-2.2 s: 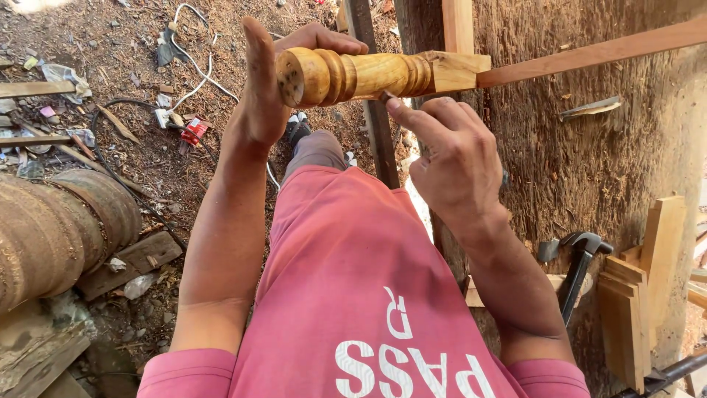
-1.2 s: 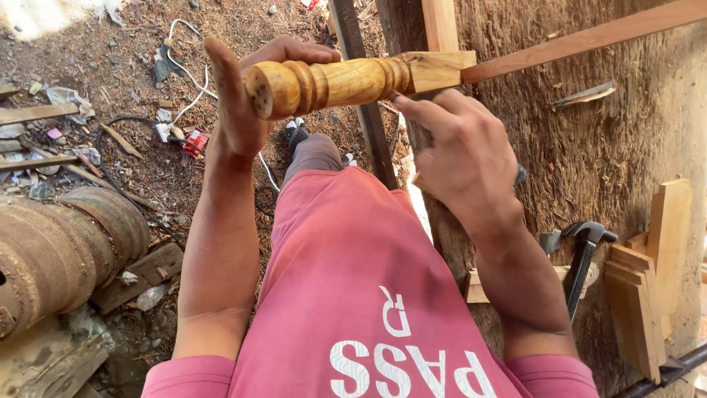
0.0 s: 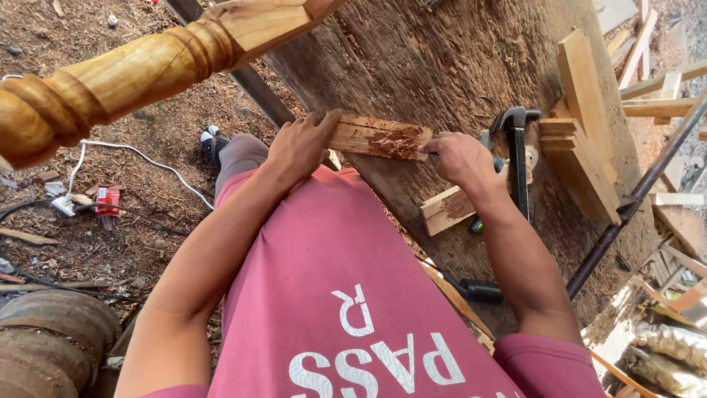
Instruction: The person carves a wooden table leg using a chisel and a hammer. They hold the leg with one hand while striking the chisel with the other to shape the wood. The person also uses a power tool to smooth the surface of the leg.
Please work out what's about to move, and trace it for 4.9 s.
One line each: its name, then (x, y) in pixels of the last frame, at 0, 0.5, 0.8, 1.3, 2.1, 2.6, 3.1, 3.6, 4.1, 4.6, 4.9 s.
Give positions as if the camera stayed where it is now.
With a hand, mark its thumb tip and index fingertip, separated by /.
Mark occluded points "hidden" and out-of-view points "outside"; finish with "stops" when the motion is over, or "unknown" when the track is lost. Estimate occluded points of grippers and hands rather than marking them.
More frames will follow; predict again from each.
chisel with dark blue handle: (466, 158) (462, 150) (460, 148) (423, 118) (258, 125) (245, 123) (247, 129) (244, 131) (246, 134) (259, 113) (255, 106)
short wooden block with reddish putty: (379, 137) (379, 136) (379, 135) (363, 121) stops
left hand: (323, 154)/(336, 112) (326, 154)/(332, 108) (325, 154)/(331, 108) (320, 157)/(319, 105) outside/(8, 61) outside/(29, 75) outside/(32, 75) outside/(35, 77) outside/(36, 76) outside/(33, 75) outside/(37, 77)
right hand: (451, 155)/(423, 155) (449, 148)/(417, 147) (447, 140)/(418, 147) (425, 134)/(400, 102) (248, 104)/(207, 70) (258, 127)/(185, 68) (249, 118)/(181, 78) (254, 128)/(178, 69) (241, 118)/(182, 85) (255, 111)/(200, 59) (241, 99)/(192, 62)

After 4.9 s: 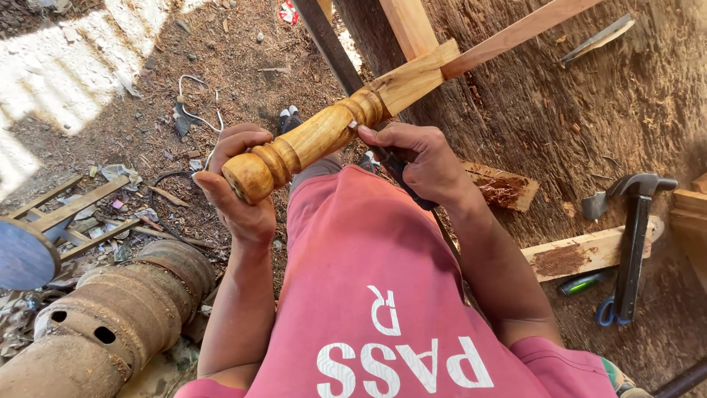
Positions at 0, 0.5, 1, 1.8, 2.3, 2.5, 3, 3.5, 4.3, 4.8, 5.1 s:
chisel with dark blue handle: (392, 166) (400, 166) (385, 171) (418, 142) (417, 121) (419, 116) (427, 111) (414, 124) (402, 166) (388, 170) (386, 170)
right hand: (381, 156)/(356, 131) (392, 163)/(373, 122) (373, 161)/(361, 129) (426, 156)/(379, 120) (415, 140)/(362, 138) (416, 135)/(365, 133) (429, 121)/(371, 127) (418, 119)/(365, 128) (408, 171)/(369, 122) (403, 181)/(363, 125) (393, 178)/(360, 132)

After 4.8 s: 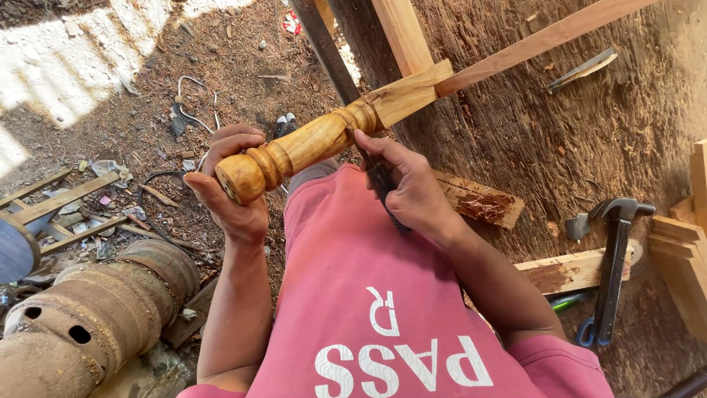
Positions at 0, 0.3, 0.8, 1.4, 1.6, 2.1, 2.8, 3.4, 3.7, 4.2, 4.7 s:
chisel with dark blue handle: (379, 179) (377, 178) (387, 180) (414, 177) (423, 165) (416, 126) (417, 114) (410, 125) (409, 129) (398, 141) (391, 160)
left hand: (183, 180)/(258, 142) (185, 178)/(259, 142) (185, 177)/(259, 143) (183, 184)/(260, 145) (180, 187)/(258, 146) (174, 193)/(254, 150) (178, 189)/(255, 148) (174, 186)/(254, 146) stops
right hand: (393, 191)/(357, 134) (384, 187)/(354, 140) (389, 181)/(356, 141) (423, 180)/(368, 135) (425, 161)/(367, 134) (414, 113)/(351, 125) (410, 107)/(350, 125) (401, 126)/(345, 130) (398, 131)/(341, 131) (389, 129)/(343, 142) (386, 157)/(325, 158)

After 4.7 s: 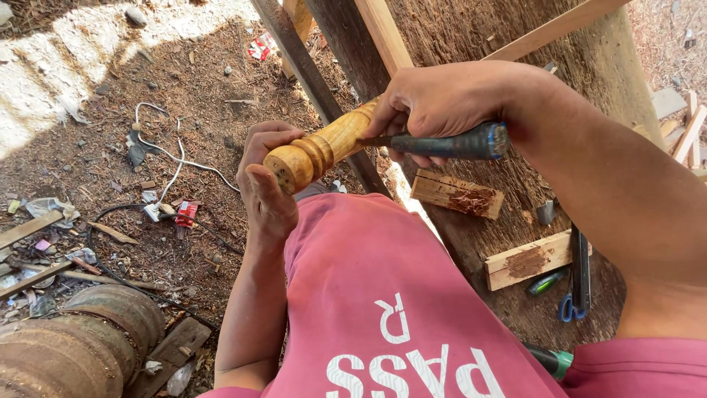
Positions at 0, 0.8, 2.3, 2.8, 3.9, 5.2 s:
chisel with dark blue handle: (433, 144) (515, 205) (498, 226) (493, 241) (468, 143) (410, 40)
short wooden block with reddish putty: (457, 195) (457, 195) (470, 187) (474, 186) (459, 187) (459, 187)
left hand: (251, 170)/(299, 140) (297, 157)/(308, 151) (431, 190)/(440, 167) (432, 190)/(443, 167) (225, 93)/(234, 115) (410, 93)/(418, 88)
right hand: (433, 139)/(363, 151) (544, 204)/(513, 162) (491, 237)/(507, 209) (487, 245)/(501, 226) (538, 135)/(426, 114) (368, 222)/(374, 192)

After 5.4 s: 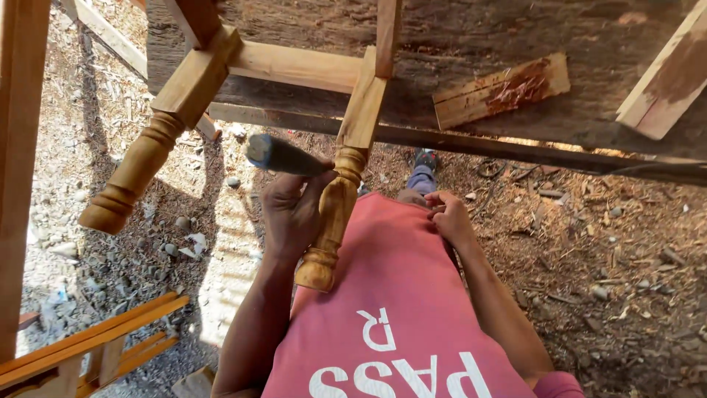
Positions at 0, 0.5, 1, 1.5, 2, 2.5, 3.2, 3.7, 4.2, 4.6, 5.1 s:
chisel with dark blue handle: (293, 159) (308, 152) (330, 157) (323, 162) (319, 138) (332, 153) (336, 157) (326, 177) (345, 144) (354, 158) (368, 202)
left hand: (331, 173)/(333, 167) (336, 172)/(338, 168) (341, 173)/(345, 174) (340, 181)/(343, 181) (341, 165)/(345, 156) (346, 180)/(349, 176) (344, 173)/(347, 176) (339, 184)/(344, 191) (351, 165)/(355, 166) (353, 172)/(360, 171) (355, 178)/(367, 179)
right hand: (441, 219)/(425, 198) (443, 222)/(431, 205) (445, 223)/(432, 205) (447, 221)/(434, 203) (449, 223)/(436, 205) stops

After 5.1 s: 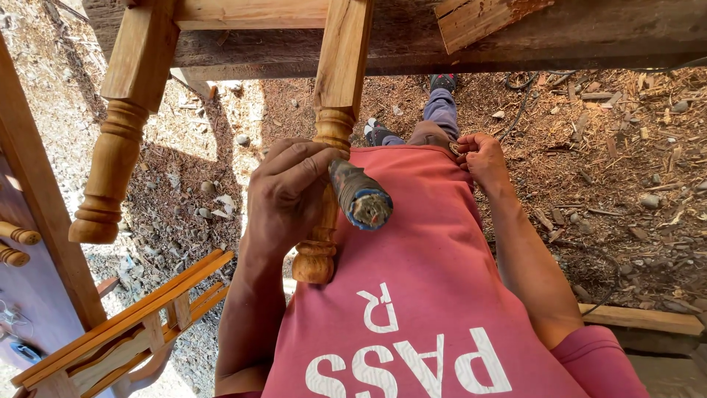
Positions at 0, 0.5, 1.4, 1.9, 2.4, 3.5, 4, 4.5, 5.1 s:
chisel with dark blue handle: (351, 187) (334, 161) (360, 158) (320, 114) (339, 107) (406, 195) (414, 149) (431, 136) (440, 126)
left hand: (330, 159)/(345, 158) (324, 169)/(341, 165) (343, 168)/(358, 165) (331, 144)/(339, 139) (341, 154)/(349, 148) (346, 177)/(364, 145) (252, 161)/(272, 177) (373, 127)/(356, 134) (352, 136)/(325, 139)
right hand: (471, 159)/(458, 143) (471, 160)/(459, 142) (471, 161)/(459, 142) (471, 161)/(458, 144) (471, 161)/(459, 144) (461, 179)/(383, 183) (415, 177)/(375, 102) (413, 126)/(384, 101) (411, 117)/(371, 106)

